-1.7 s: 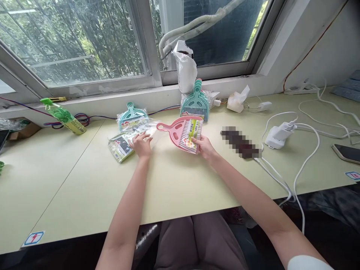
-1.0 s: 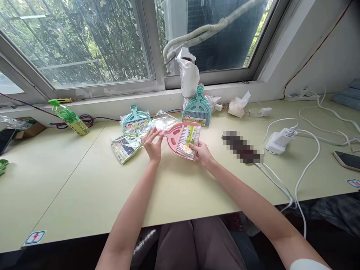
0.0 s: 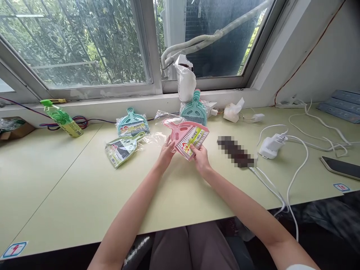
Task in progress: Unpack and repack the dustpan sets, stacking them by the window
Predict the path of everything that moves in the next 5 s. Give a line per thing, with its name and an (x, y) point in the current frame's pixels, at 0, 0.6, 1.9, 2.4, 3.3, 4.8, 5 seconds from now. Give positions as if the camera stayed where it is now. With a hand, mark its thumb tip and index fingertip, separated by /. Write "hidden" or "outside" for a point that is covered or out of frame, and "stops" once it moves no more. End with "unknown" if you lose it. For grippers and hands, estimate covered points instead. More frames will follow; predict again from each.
pink dustpan and brush set: (187, 138) (186, 137) (186, 137) (185, 136) (181, 138) (183, 133) (178, 137)
clear plastic bag: (168, 130) (170, 133) (174, 132) (175, 133) (175, 136) (181, 135) (178, 138)
left hand: (174, 141)/(176, 135) (184, 145)/(184, 140) (180, 148)/(179, 142) (178, 149)/(181, 151) (184, 152)/(186, 145) (184, 148)/(180, 141) (176, 148)/(174, 138)
right hand: (189, 144)/(191, 142) (188, 144)/(190, 142) (187, 145)/(189, 143) (186, 147)/(187, 145) (185, 146)/(185, 145) (188, 141)/(184, 143) (196, 141)/(192, 143)

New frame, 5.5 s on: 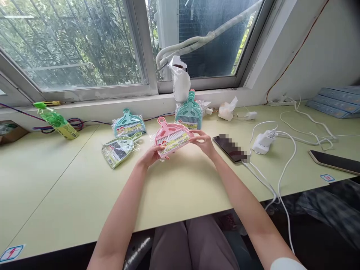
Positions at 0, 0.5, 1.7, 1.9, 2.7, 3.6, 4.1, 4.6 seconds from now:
pink dustpan and brush set: (171, 137) (173, 140) (177, 141) (184, 135) (177, 135) (190, 119) (186, 116) (186, 118)
clear plastic bag: (171, 139) (173, 140) (177, 141) (184, 135) (177, 136) (190, 120) (186, 117) (186, 119)
left hand: (165, 148)/(170, 143) (167, 149)/(171, 148) (169, 145)/(172, 140) (174, 146)/(160, 133) (167, 141)/(165, 140) (146, 139)/(149, 139) (142, 138)/(149, 139) (140, 136)/(151, 140)

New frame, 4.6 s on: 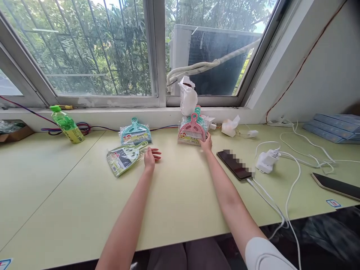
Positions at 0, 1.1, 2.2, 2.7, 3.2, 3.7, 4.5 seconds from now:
green dustpan: (123, 159) (123, 159) (123, 159) (124, 160) (160, 164) (175, 167) (167, 148)
green hand brush: (125, 158) (125, 158) (125, 158) (124, 159) (159, 162) (176, 165) (166, 146)
yellow-green label card: (116, 164) (116, 164) (116, 164) (116, 165) (152, 168) (173, 177) (171, 155)
clear plastic bag: (123, 160) (123, 160) (123, 160) (123, 162) (159, 165) (174, 169) (166, 149)
left hand: (149, 145)/(158, 150) (152, 144)/(160, 151) (154, 147)/(160, 152) (145, 157)/(140, 149) (175, 155)/(176, 156) (166, 153)/(164, 152) (154, 145)/(154, 146)
right hand: (199, 139)/(207, 132) (190, 138)/(184, 133) (190, 139)/(185, 135) (166, 168)/(162, 169) (175, 157)/(181, 148) (183, 156)/(182, 142) (172, 162)/(171, 167)

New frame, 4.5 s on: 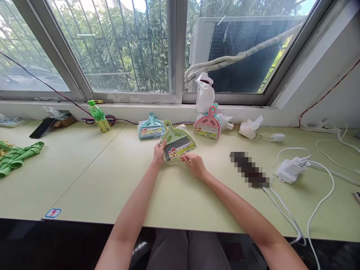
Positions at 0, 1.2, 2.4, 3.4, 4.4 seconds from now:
green dustpan: (178, 143) (184, 150) (184, 149) (187, 159) (179, 159)
green hand brush: (177, 141) (185, 148) (185, 148) (186, 160) (213, 159)
yellow-green label card: (181, 150) (190, 152) (190, 150) (259, 162) (259, 162)
clear plastic bag: (177, 143) (128, 133) (137, 157) (141, 156) (141, 156)
left hand: (167, 139)/(167, 140) (125, 147)/(131, 143) (165, 143)/(166, 145) (182, 146)/(182, 154) (168, 149)/(169, 154)
right hand: (181, 157)/(180, 161) (191, 149)/(195, 147) (193, 149)/(195, 146) (186, 151)/(188, 153) (211, 150)/(213, 151)

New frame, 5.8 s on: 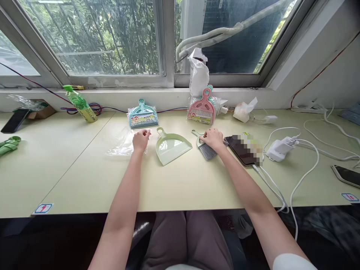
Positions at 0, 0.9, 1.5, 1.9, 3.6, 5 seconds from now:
green dustpan: (172, 148) (200, 156) (199, 156) (198, 155) (179, 138) (173, 131)
green hand brush: (205, 147) (201, 151) (201, 155) (200, 155) (180, 137) (174, 130)
yellow-green label card: (253, 144) (253, 144) (253, 144) (253, 144) (249, 139) (179, 135)
left hand: (149, 131)/(151, 137) (188, 149)/(183, 153) (180, 145)/(187, 145) (179, 146)/(186, 145) (177, 139)/(174, 134) (174, 139)/(171, 128)
right hand: (201, 136)/(205, 138) (190, 144)/(192, 142) (191, 148)/(193, 146) (189, 148)/(192, 146) (244, 138)/(248, 136) (182, 137)/(181, 136)

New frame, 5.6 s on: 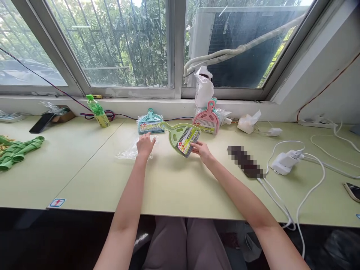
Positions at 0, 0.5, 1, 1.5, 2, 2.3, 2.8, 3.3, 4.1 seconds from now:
green dustpan: (183, 139) (192, 132) (195, 133) (192, 138) (194, 141) (187, 141) (183, 136) (188, 132) (184, 133)
green hand brush: (184, 137) (192, 131) (195, 132) (193, 137) (195, 140) (188, 140) (184, 135) (189, 131) (185, 132)
yellow-green label card: (188, 140) (197, 135) (199, 136) (197, 139) (201, 142) (194, 141) (190, 137) (197, 134) (194, 135)
clear plastic bag: (133, 150) (160, 145) (163, 146) (165, 141) (164, 142) (160, 124) (164, 118) (175, 118) (174, 120)
left hand: (157, 139)/(154, 136) (160, 150)/(165, 151) (177, 150)/(175, 153) (167, 145)/(170, 145) (159, 138)/(163, 136) (162, 136)/(164, 131) (167, 136)/(171, 131) (170, 138)/(175, 130) (174, 132)/(175, 127)
right hand: (190, 143)/(189, 142) (198, 139)/(198, 137) (202, 139)/(201, 137) (201, 142)/(200, 140) (203, 143)/(202, 141) (197, 143)/(196, 140) (192, 140)/(192, 137) (197, 137)/(196, 135) (193, 138)/(193, 136)

